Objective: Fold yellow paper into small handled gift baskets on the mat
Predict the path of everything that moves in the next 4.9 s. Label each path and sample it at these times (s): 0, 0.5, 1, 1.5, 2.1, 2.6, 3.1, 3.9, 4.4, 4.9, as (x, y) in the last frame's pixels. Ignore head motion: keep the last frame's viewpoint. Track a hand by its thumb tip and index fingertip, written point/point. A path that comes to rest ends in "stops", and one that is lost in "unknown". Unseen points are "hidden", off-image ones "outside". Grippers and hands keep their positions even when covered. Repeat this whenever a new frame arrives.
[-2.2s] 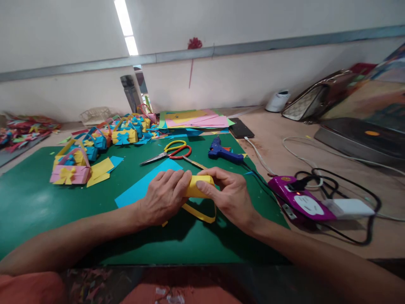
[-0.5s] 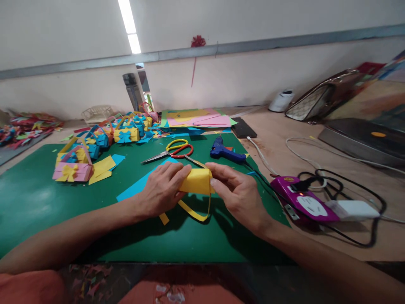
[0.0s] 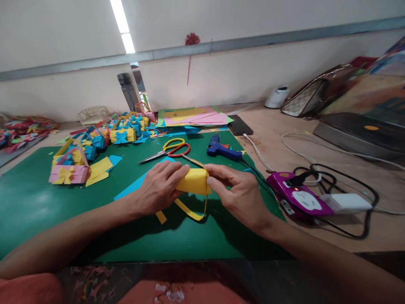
yellow paper basket with handle: (189, 182) (190, 183) (188, 178) (190, 179) (191, 174) (189, 175) (191, 175) (197, 172) (185, 171) (183, 175)
left hand: (182, 184)/(189, 168) (183, 184)/(191, 169) (187, 186)/(188, 165) (190, 192)/(183, 161) (170, 176)/(165, 178) (169, 173)/(163, 177) (172, 173)/(166, 165) (174, 196)/(187, 179) (172, 165)/(180, 166) (174, 161)/(177, 170)
right hand: (208, 177)/(199, 168) (208, 175)/(201, 171) (203, 176)/(204, 174) (208, 169)/(210, 177) (211, 165)/(212, 170) (209, 167)/(210, 176) (211, 165)/(213, 173) (208, 160)/(213, 166) (206, 159)/(207, 167) (200, 171)/(203, 172)

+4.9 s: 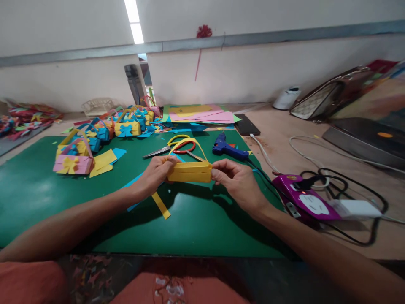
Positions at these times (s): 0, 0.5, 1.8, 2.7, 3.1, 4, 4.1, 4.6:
yellow paper basket with handle: (190, 172) (190, 170) (195, 177) (193, 178) (192, 178) (191, 171) (188, 170) (157, 146)
left hand: (181, 157)/(183, 167) (182, 155)/(178, 169) (185, 164)/(192, 160) (186, 166)/(190, 156) (176, 166)/(182, 159) (178, 162)/(176, 161) (175, 159)/(172, 158) (144, 143)/(142, 142)
right hand: (208, 169)/(210, 170) (200, 182)/(205, 155) (205, 163)/(197, 160) (204, 167)/(197, 162) (205, 164)/(199, 161) (226, 153)/(215, 149) (222, 154)/(213, 151) (203, 178)/(198, 169)

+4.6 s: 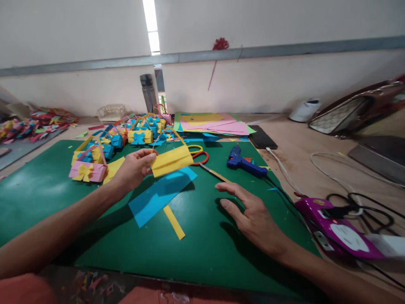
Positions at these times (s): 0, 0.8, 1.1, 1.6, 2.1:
yellow paper basket with handle: (171, 161) (176, 158) (176, 158) (165, 139) (182, 152)
blue paper sheet: (163, 195) (159, 193) (161, 181) (177, 155) (170, 166)
left hand: (159, 158)/(156, 155) (166, 151)/(163, 151) (167, 150)/(164, 150) (151, 134)/(149, 133) (173, 143)/(169, 143)
right hand: (220, 200)/(215, 189) (186, 187)/(188, 190) (187, 184)/(188, 189) (195, 160)/(196, 165) (209, 164)/(208, 168)

